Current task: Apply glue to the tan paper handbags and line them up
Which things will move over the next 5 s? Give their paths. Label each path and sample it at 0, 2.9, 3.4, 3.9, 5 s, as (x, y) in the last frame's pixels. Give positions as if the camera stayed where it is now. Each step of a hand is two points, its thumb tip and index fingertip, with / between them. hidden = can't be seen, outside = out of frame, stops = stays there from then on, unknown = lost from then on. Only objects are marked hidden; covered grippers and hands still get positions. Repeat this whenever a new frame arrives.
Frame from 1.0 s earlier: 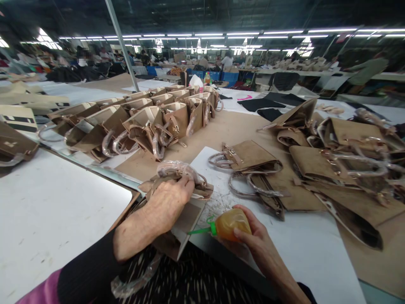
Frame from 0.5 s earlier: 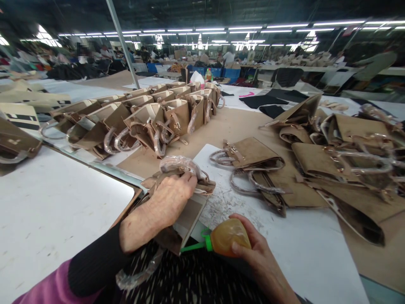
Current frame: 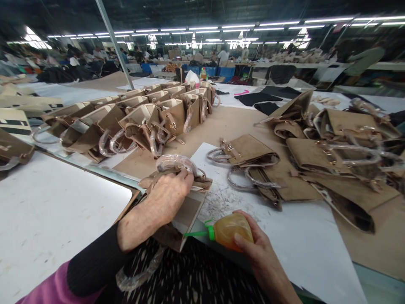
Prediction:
glue squeeze bottle with green nozzle: (231, 231) (276, 130) (231, 127) (228, 130) (241, 147)
right hand: (235, 234)/(235, 214) (291, 124)/(270, 125) (250, 117)/(225, 126) (245, 121)/(224, 128) (265, 136)/(233, 140)

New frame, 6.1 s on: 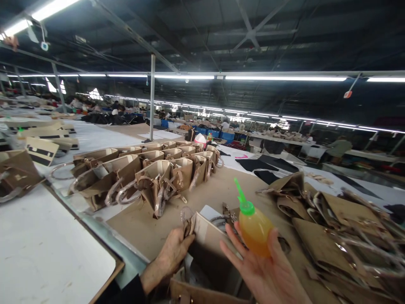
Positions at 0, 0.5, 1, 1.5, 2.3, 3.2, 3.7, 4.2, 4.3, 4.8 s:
glue squeeze bottle with green nozzle: (256, 230) (307, 260) (313, 263) (292, 251) (288, 263) (284, 295) outside (277, 295) (272, 285) (252, 267)
tan handbag with wrapped handles: (209, 270) (217, 279) (190, 255) (185, 263) (180, 282) (181, 293) (180, 295) (180, 235) (180, 225) (169, 250)
left hand: (194, 235)/(193, 241) (217, 223)/(219, 221) (213, 219)/(214, 216) (211, 231)/(214, 228) (210, 236)/(213, 234) (208, 239)/(211, 239) (207, 239)/(211, 240) unknown
right hand: (275, 226)/(250, 220) (334, 255)/(292, 245) (328, 266)/(313, 248) (295, 265)/(300, 234) (291, 275)/(291, 242) outside/(281, 266) outside/(273, 297) (279, 303)/(276, 267) (274, 292)/(274, 261) (251, 272)/(256, 250)

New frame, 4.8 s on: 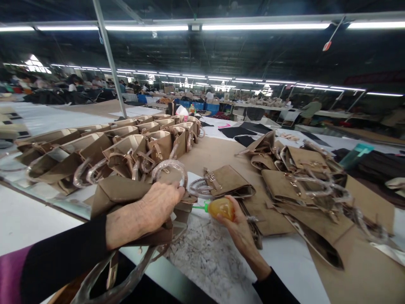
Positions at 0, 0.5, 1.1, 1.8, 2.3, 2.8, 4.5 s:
glue squeeze bottle with green nozzle: (221, 209) (217, 217) (218, 228) (216, 244) (213, 259) (216, 260) (219, 233)
tan handbag with wrapped handles: (140, 211) (139, 220) (129, 236) (130, 238) (132, 239) (132, 239) (127, 217)
left hand: (167, 209)/(178, 200) (167, 214)/(175, 210) (159, 231)/(173, 221) (160, 231)/(173, 222) (160, 232)/(173, 223) (160, 231)/(172, 222) (157, 200)/(164, 205)
right hand: (219, 213)/(226, 197) (217, 221)/(221, 204) (218, 227)/(222, 213) (217, 246)/(218, 225) (214, 264)/(215, 237) (218, 257)/(218, 238) (218, 239)/(226, 220)

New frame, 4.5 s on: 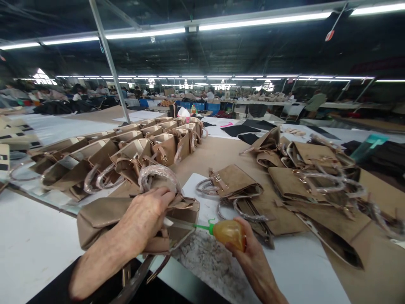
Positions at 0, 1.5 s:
glue squeeze bottle with green nozzle: (229, 234) (296, 216)
left hand: (165, 204)/(172, 208) (135, 181)/(138, 176)
right hand: (229, 240)/(235, 220) (308, 212)/(288, 208)

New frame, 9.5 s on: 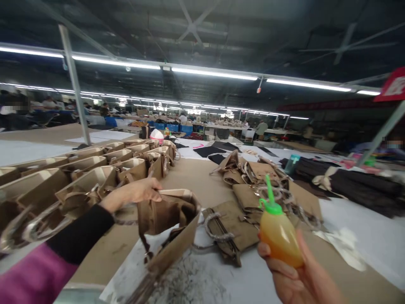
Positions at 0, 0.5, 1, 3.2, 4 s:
glue squeeze bottle with green nozzle: (279, 237) (266, 237) (261, 228) (193, 199) (186, 201)
tan handbag with wrapped handles: (170, 226) (158, 242) (161, 242) hidden (160, 241)
left hand: (159, 202)/(157, 203) (156, 216)/(156, 219) (149, 232)/(151, 231) unknown
right hand: (290, 234)/(269, 235) (274, 229)/(255, 238) (269, 224)/(251, 227) (192, 191)/(188, 201) (185, 191)/(182, 205)

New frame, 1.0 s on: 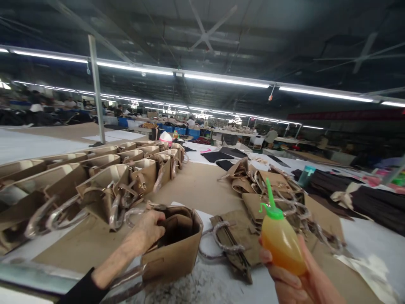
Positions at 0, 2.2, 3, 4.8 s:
glue squeeze bottle with green nozzle: (282, 242) (206, 205) (199, 205) (223, 192)
right hand: (292, 239)/(270, 240) (206, 196)/(200, 205) (199, 195)/(195, 210) (221, 184)/(220, 193)

